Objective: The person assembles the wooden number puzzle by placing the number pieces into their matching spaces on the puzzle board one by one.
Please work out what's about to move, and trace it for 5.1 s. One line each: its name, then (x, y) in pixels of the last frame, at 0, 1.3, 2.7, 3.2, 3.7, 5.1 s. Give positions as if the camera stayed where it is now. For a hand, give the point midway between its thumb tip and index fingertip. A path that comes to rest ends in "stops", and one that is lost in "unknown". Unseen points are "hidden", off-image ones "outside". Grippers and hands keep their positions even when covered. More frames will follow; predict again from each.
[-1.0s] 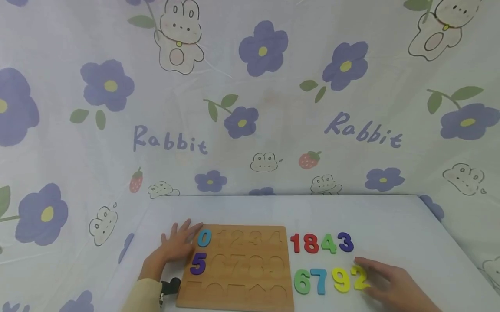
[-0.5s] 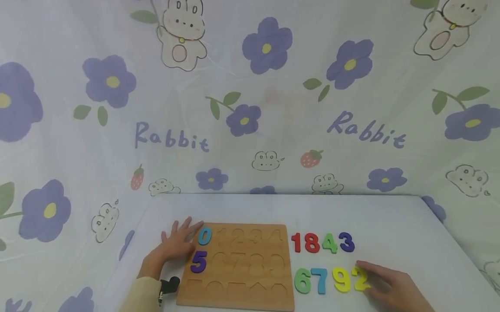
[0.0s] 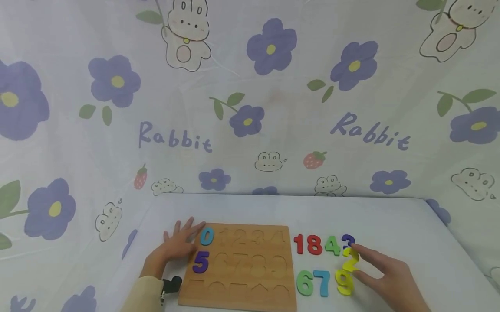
yellow number 2 piece: (351, 259) (254, 219) (239, 237) stops
right hand: (345, 250) (259, 211) (243, 229) (248, 228) (263, 231) (335, 267)

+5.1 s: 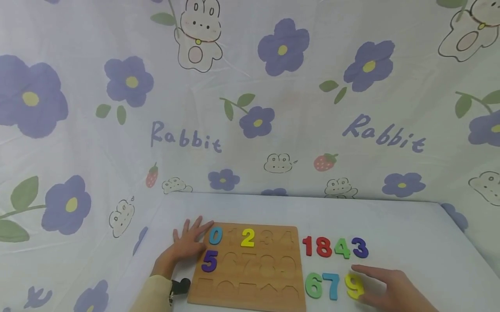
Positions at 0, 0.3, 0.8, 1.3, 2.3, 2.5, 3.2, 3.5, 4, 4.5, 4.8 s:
yellow number 9 piece: (354, 286) (354, 285) (354, 283) (335, 263) (297, 254) (294, 257) (288, 265) stops
right hand: (345, 271) (344, 274) (345, 271) (328, 253) (295, 244) (292, 247) (285, 256) (285, 257) (286, 256) (300, 252) (311, 252)

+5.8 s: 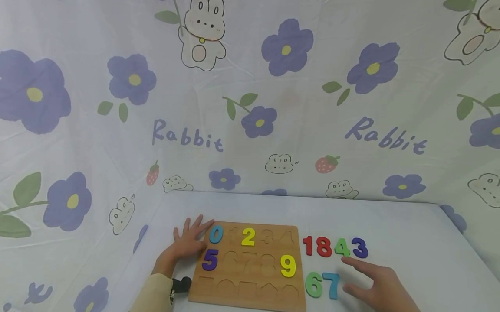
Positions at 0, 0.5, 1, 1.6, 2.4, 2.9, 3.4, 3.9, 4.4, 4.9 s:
blue number 7 piece: (332, 285) (332, 285) (332, 283) (332, 283) (330, 267) (304, 254) (283, 248) (263, 252) (254, 259) (248, 262)
right hand: (336, 262) (333, 265) (325, 269) (324, 272) (324, 256) (302, 243) (281, 239) (263, 243) (252, 250) (248, 252)

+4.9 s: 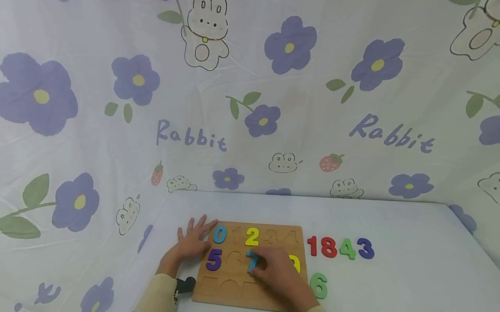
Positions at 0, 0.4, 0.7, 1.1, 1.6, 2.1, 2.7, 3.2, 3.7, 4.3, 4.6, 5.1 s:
green number 6 piece: (318, 285) (318, 285) (318, 285) (318, 285) (318, 285) (318, 285) (319, 286) (320, 284) (319, 273) (295, 257) (275, 252) (252, 247)
right hand: (252, 252) (252, 253) (257, 250) (280, 247) (304, 257) (315, 268) (314, 272) (315, 271) (315, 262) (295, 246) (276, 242) (255, 237)

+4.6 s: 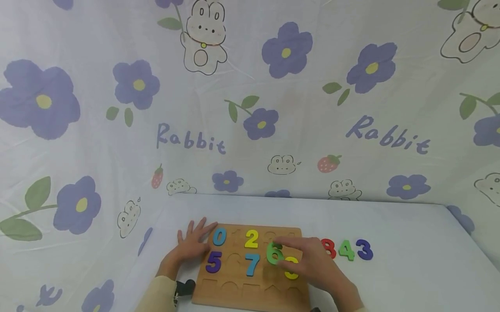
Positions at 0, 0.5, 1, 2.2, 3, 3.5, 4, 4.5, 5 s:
green number 6 piece: (274, 253) (252, 249) (239, 251) (233, 264) stops
right hand: (275, 243) (254, 238) (243, 242) (235, 254) (265, 245) (319, 243) (353, 240) stops

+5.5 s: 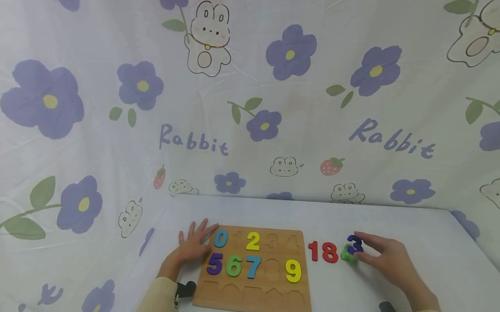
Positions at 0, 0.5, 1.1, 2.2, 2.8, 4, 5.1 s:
purple number 3 piece: (355, 244) (322, 236) (287, 229) (273, 242) stops
right hand: (348, 236) (318, 228) (287, 220) (272, 233) (270, 234) (334, 233) (343, 245)

